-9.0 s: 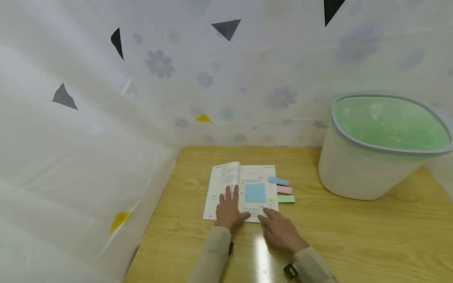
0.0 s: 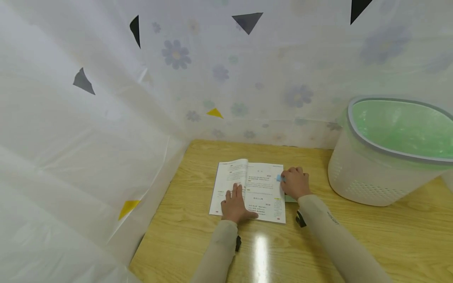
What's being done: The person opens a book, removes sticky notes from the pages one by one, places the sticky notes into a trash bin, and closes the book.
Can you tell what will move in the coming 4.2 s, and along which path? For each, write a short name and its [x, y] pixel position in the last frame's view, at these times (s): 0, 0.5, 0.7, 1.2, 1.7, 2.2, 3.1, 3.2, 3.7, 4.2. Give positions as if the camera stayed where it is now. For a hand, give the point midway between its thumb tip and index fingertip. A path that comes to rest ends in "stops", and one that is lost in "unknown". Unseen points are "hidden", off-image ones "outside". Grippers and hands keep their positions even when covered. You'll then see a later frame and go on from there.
narrow blue sticky tab: [280, 178] [280, 179] [280, 179] [281, 178] [281, 179] [280, 179] [282, 179] [282, 179] [284, 175] [293, 171]
right hand: [285, 179] [285, 179] [286, 179] [286, 179] [285, 179] [285, 180] [285, 180] [285, 180] [285, 175] [294, 175]

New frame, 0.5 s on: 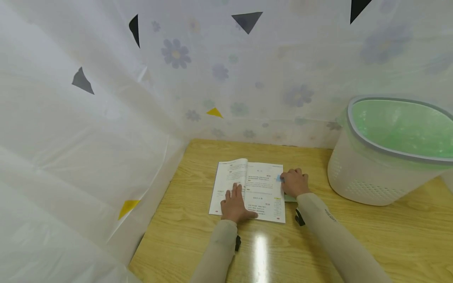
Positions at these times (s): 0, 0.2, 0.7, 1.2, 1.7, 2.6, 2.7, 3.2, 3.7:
narrow blue sticky tab: [280, 178] [280, 179] [280, 178] [280, 179] [280, 179] [281, 179] [281, 179] [284, 175] [293, 171]
right hand: [285, 179] [285, 179] [285, 179] [285, 179] [285, 179] [285, 180] [285, 180] [285, 175] [294, 175]

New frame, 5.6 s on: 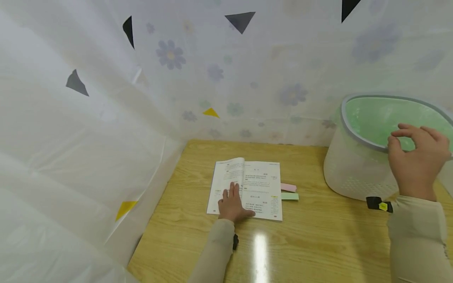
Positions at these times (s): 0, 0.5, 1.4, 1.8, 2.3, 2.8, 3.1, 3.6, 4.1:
right hand: [399, 132] [398, 134] [331, 161] [310, 172] [289, 184] [283, 184] stops

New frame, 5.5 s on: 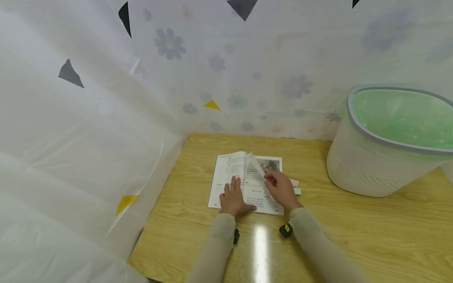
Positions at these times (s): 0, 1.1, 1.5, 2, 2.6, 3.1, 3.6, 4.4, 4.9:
left hand: [250, 193] [246, 191] [240, 182] [240, 187] [237, 183] [242, 185] [243, 185] [243, 189] [248, 190]
right hand: [267, 179] [254, 196] [253, 196] [251, 198] [258, 207] [259, 216] stops

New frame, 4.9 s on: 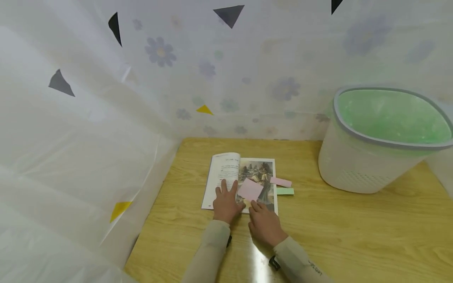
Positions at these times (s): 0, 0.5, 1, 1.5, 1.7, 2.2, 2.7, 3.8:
pink square sticky note: [250, 190] [250, 190] [246, 189] [245, 189] [245, 189] [246, 190] [246, 191] [259, 173]
right hand: [252, 215] [251, 209] [254, 192] [254, 191] [253, 189] [255, 186] [256, 187] [271, 171]

